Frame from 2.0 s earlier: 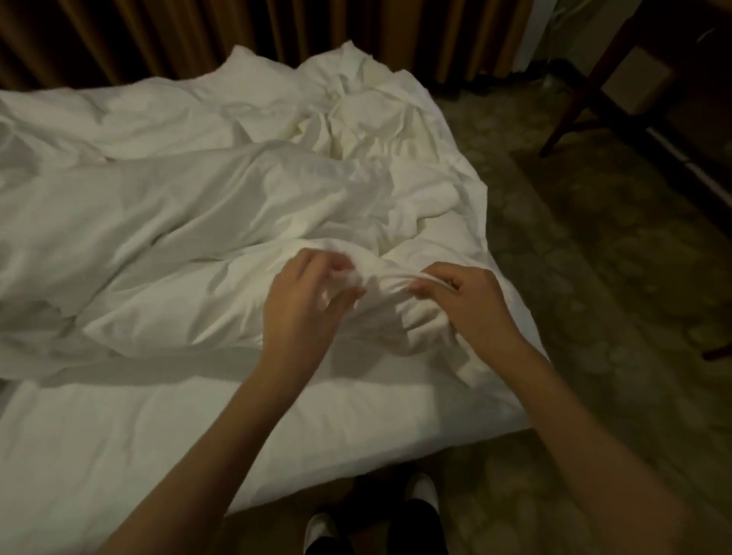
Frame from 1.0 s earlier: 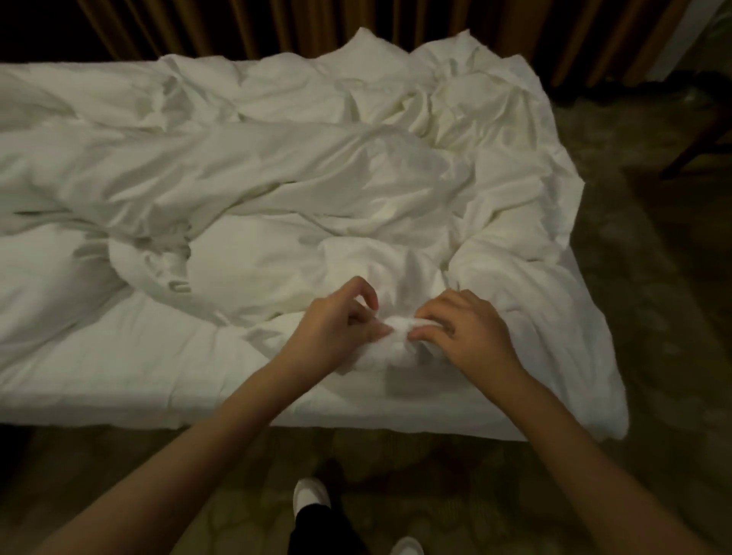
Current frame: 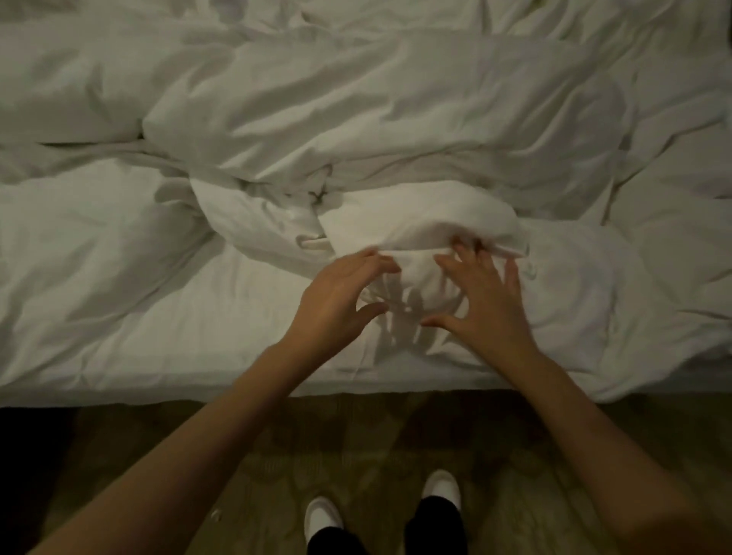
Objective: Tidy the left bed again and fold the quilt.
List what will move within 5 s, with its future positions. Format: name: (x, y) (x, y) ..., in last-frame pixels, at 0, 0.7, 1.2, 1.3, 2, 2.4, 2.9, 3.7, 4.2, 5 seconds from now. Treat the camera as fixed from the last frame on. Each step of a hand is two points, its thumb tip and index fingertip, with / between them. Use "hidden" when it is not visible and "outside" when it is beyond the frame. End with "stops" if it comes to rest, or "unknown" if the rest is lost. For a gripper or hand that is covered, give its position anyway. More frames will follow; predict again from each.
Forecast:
white quilt: (355, 149) (391, 154) (355, 167) (338, 173) (224, 198) (213, 178) (229, 194) (69, 215) outside outside
left hand: (386, 305)/(393, 265) (386, 276)/(386, 265) (374, 280)/(370, 283) (362, 293)/(359, 293) (209, 325)/(213, 304) (239, 310)/(252, 281) (230, 287)/(235, 283) (41, 388)/(53, 361) (16, 353)/outside outside
right hand: (417, 315)/(437, 249) (412, 311)/(421, 285) (390, 328)/(409, 312) (385, 327)/(395, 321) (251, 358)/(267, 338) (231, 302)/(277, 271) (266, 313)/(275, 319) (122, 419)/(155, 380) outside/(64, 296) (46, 366)/(57, 364)

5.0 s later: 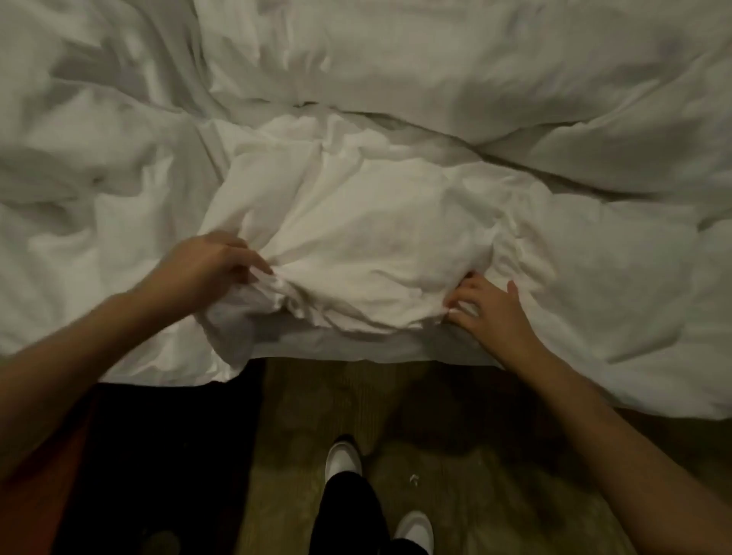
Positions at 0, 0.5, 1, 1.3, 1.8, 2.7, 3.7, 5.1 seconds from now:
white quilt: (400, 160) (342, 165) (163, 120) (163, 120) (163, 120) outside outside (649, 54)
left hand: (240, 283)/(265, 277) (228, 324)/(226, 307) (49, 312)/(57, 295) outside outside outside outside unknown
right hand: (443, 304)/(442, 304) (392, 326)/(389, 292) (150, 260)/(158, 230) (22, 253)/(31, 233) outside outside outside unknown

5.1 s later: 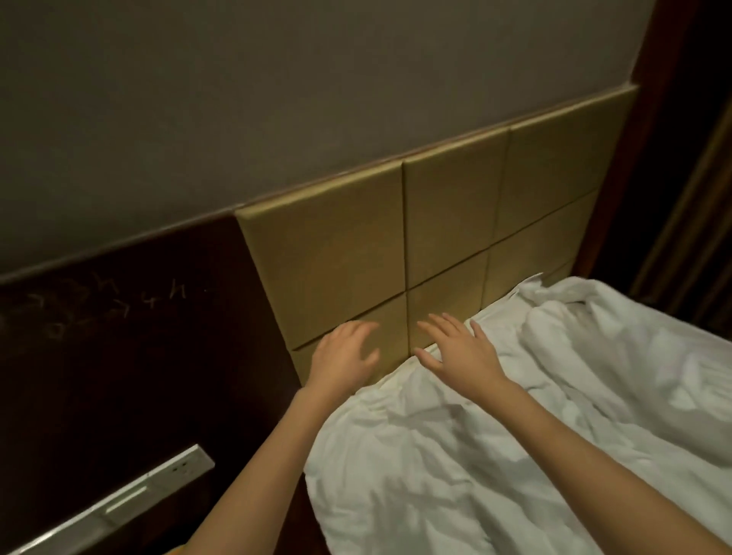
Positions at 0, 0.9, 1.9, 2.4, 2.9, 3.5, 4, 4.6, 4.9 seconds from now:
left hand: (378, 344)/(378, 316) outside unknown

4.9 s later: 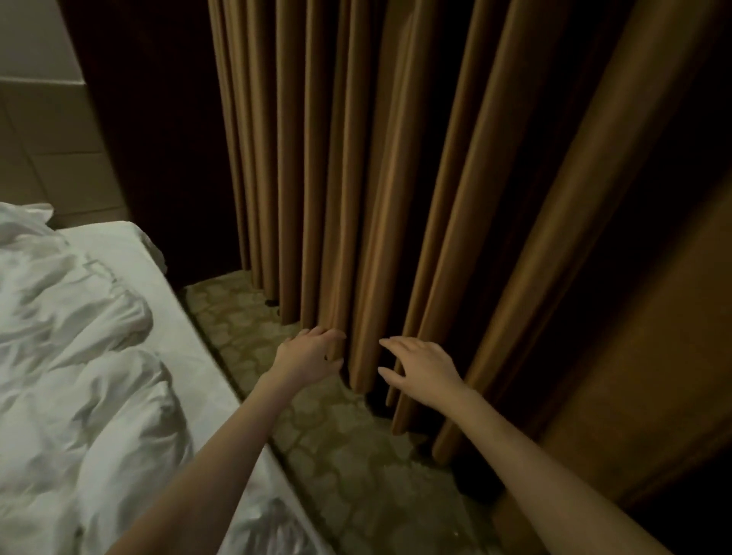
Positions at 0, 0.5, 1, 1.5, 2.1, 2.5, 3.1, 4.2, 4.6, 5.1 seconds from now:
white quilt: (80, 389) (80, 389) (80, 389) (80, 389) (80, 389) (80, 389) (80, 389) outside outside (13, 208)
left hand: (344, 357)/(344, 330) (343, 283)/(338, 267) (284, 236)/(274, 227) (200, 199)/(193, 193) (144, 169)/(134, 165) (88, 167)/(76, 164) (13, 178)/outside outside (31, 165)/(22, 165) (85, 158)/(79, 158)
right hand: (376, 365)/(379, 335) (364, 282)/(361, 268) (301, 230)/(293, 221) (224, 189)/(219, 182) (160, 163)/(152, 157) (107, 161)/(95, 157) (32, 171)/(19, 171) outside (52, 169)/(56, 168) (102, 160)/(109, 156)

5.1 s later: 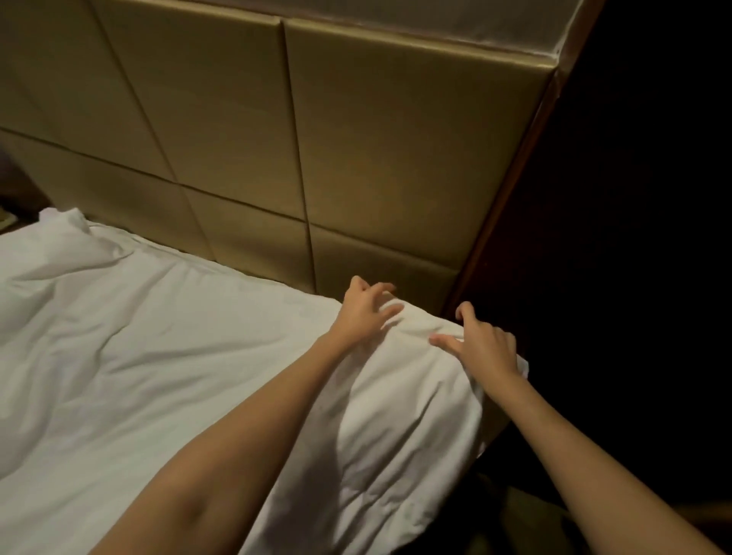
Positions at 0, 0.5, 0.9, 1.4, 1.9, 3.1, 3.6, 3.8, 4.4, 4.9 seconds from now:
white quilt: (194, 378) (70, 381) (70, 381) (58, 339) (85, 296) (110, 341) (98, 369) (114, 386) (213, 475) (257, 488)
left hand: (400, 304)/(393, 287) (294, 305)/(294, 280) (194, 265)/(194, 249) (121, 243)/(119, 237) (141, 188)/(134, 201) (136, 265)/(131, 255) (205, 318)/(193, 305) (259, 361)/(248, 344) (375, 480)/(363, 454) (375, 483)/(372, 482)
right hand: (430, 330)/(461, 310) (329, 329)/(343, 298) (224, 273)/(238, 259) (132, 270)/(146, 244) (173, 247)/(178, 233) (165, 280)/(168, 268) (219, 326)/(220, 315) (269, 350)/(260, 337) (386, 445)/(373, 422) (405, 487)/(390, 452)

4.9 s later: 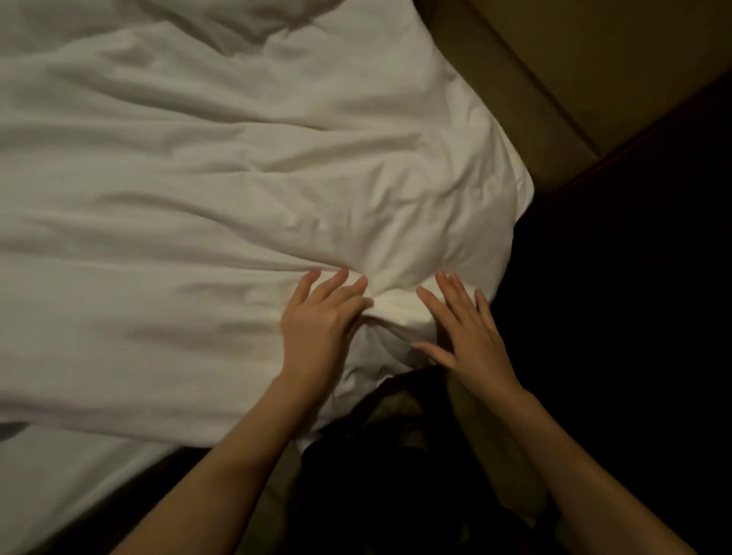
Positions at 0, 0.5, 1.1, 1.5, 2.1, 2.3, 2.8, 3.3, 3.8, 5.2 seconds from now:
white quilt: (217, 206) (256, 203) hidden hidden hidden hidden hidden hidden hidden hidden
left hand: (369, 304)/(367, 300) (414, 282)/(404, 287) (728, 458)/(621, 281) unknown
right hand: (410, 338)/(419, 284) (457, 366)/(472, 327) (674, 277)/(657, 288) unknown

